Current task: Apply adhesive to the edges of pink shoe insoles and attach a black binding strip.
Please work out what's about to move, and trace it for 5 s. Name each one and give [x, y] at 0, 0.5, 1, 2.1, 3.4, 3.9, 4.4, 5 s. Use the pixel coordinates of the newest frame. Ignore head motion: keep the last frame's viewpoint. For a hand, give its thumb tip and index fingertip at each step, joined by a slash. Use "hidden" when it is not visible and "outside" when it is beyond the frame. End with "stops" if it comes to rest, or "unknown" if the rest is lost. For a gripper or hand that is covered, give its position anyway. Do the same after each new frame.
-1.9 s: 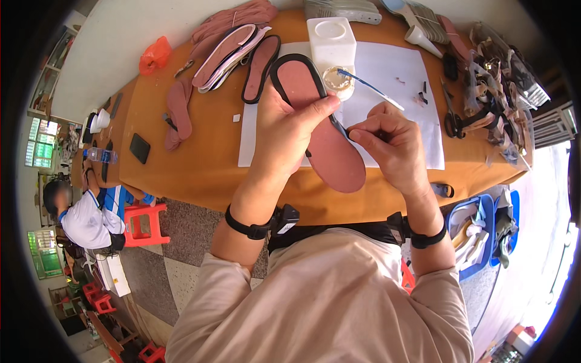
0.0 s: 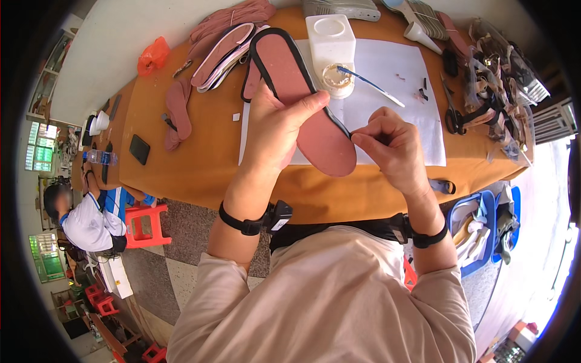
pink insole: [302, 103] [312, 101] [314, 137] [321, 148] [313, 144] [324, 130] [349, 128] [343, 142]
black binding strip: [365, 138] [380, 134] [378, 142] [393, 139] [381, 130] [381, 121] [394, 110] [383, 112]
left hand: [325, 93]/[312, 69] [303, 86]/[258, 43] [335, 141]/[335, 138] [320, 131]/[319, 126] [331, 114]/[327, 113] [336, 103]/[332, 105] [359, 94]/[360, 89] [334, 79]/[338, 85]
right hand: [355, 138]/[358, 136] [366, 135]/[366, 131] [364, 144]/[367, 139] [391, 137]/[389, 133] [378, 128]/[382, 127] [373, 123]/[379, 123] [381, 111]/[385, 105] [378, 107]/[383, 105]

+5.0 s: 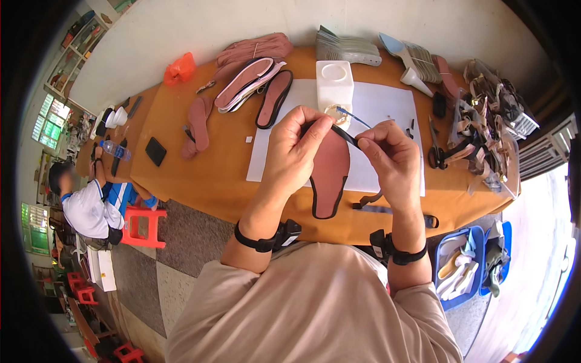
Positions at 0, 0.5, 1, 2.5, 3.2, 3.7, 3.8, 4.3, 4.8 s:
pink insole: [330, 165] [322, 161] [323, 159] [324, 155] [324, 153] [330, 155] [327, 155] [322, 144] [335, 141]
black binding strip: [363, 145] [353, 147] [354, 147] [357, 149] [365, 158] [366, 156] [364, 157] [360, 149] [371, 150]
left hand: [328, 119]/[331, 123] [313, 119]/[316, 121] [310, 113]/[313, 118] [327, 122]/[304, 103] [326, 119]/[302, 103] [335, 129]/[316, 104] [334, 131]/[316, 103] [326, 120]/[303, 95] [340, 114]/[316, 86]
right hand: [359, 142]/[363, 140] [350, 145]/[351, 144] [349, 145]/[350, 143] [358, 148]/[357, 145] [349, 155]/[350, 150] [353, 155]/[353, 151] [351, 156]/[350, 152] [345, 148]/[344, 143] [358, 147]/[359, 144]

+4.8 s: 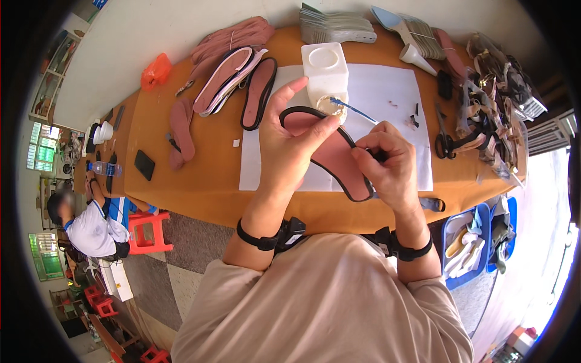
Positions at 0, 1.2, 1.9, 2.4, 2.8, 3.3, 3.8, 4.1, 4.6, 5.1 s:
pink insole: [330, 152] [308, 141] [330, 153] [337, 157] [339, 160] [349, 175] [346, 178] [293, 157] [263, 156] [265, 161]
black binding strip: [374, 155] [355, 158] [365, 185] [367, 186] [366, 187] [372, 196] [376, 195] [368, 189] [360, 192] [359, 192]
left hand: [334, 119]/[303, 83] [330, 128]/[306, 105] [343, 134]/[339, 131] [358, 147]/[351, 143] [360, 153]/[352, 149] [369, 178]/[368, 160] [355, 184]/[354, 171] [294, 156]/[293, 148] [261, 153]/[260, 147] [264, 158]/[262, 151]
right hand: [358, 152]/[359, 148] [355, 157]/[352, 146] [356, 155]/[355, 155] [366, 150]/[363, 152] [368, 152]/[365, 158] [383, 143]/[379, 151] [368, 145]/[369, 153] [423, 126]/[423, 126] [445, 145]/[450, 143] [447, 145]/[450, 135]

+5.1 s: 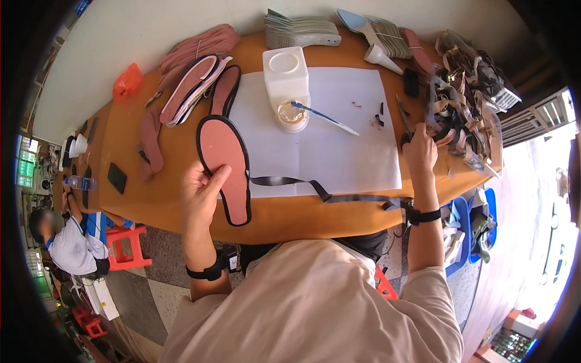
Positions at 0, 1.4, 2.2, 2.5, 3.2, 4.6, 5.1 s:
black-handled scissors: [406, 125] [403, 131] [402, 135] [403, 136] [403, 136] [412, 141] [405, 160]
small black strip offcut: hidden [396, 101] [395, 101] [394, 101] [394, 101] [400, 106] [395, 123]
left hand: [226, 166]/[224, 159] [237, 165]/[235, 156] [237, 166]/[234, 156] [235, 167]/[232, 159] [234, 166]/[231, 159] [236, 171]/[232, 163] [233, 163]/[230, 157]
right hand: [415, 142]/[419, 132] [406, 143]/[414, 132] [409, 147]/[415, 141] [431, 146]/[434, 150] [437, 147]/[442, 153] [416, 161]/[416, 153] [413, 179]/[397, 172]

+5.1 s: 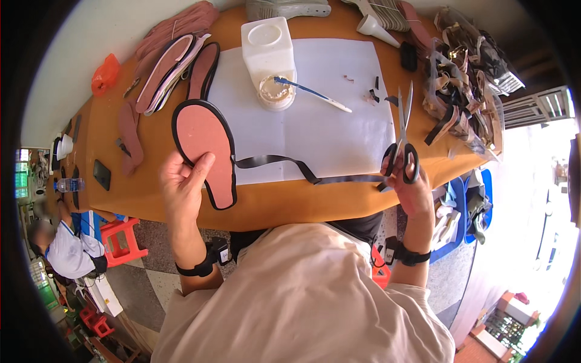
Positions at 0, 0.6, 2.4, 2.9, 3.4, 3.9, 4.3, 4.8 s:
black-handled scissors: [402, 141] [326, 181] [397, 144] [392, 147] [390, 147] [352, 178] [284, 199] [276, 185]
small black strip offcut: [392, 100] [282, 147] [384, 107] [384, 109] [384, 111] stops
right hand: [412, 163]/[394, 153] [368, 215]/[331, 202] [415, 151]/[388, 157] [417, 165]/[385, 166] [410, 155]/[382, 166] [379, 206]/[351, 195] [311, 217]/[299, 225] [306, 194]/[282, 216]

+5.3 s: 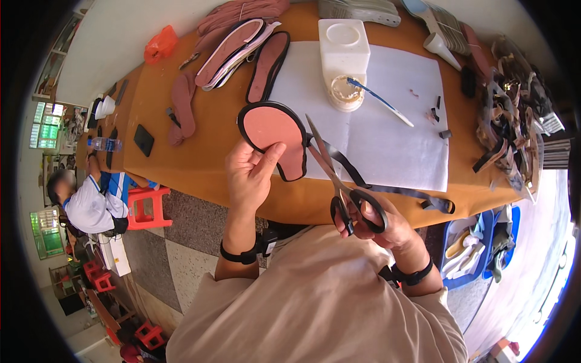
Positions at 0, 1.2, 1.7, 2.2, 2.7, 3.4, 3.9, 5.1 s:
pink insole: [278, 139] [276, 139] [272, 138] [260, 139] [263, 135] [263, 139] [321, 139] [326, 145]
black-handled scissors: [340, 186] [338, 193] [337, 193] [333, 192] [460, 152] [459, 140] [459, 146] [459, 146]
left hand: [280, 145]/[277, 132] [279, 147]/[274, 133] [276, 143]/[272, 132] [261, 142]/[258, 130] [262, 136]/[259, 128] [265, 141]/[262, 130] [321, 147]/[319, 131] [343, 172]/[309, 132]
right hand: [369, 203]/[344, 211] [359, 208]/[347, 212] [359, 206]/[346, 210] [352, 209]/[349, 208] [457, 162]/[465, 166] [461, 151]/[466, 147] [357, 157]/[354, 154] [339, 170]/[344, 180]

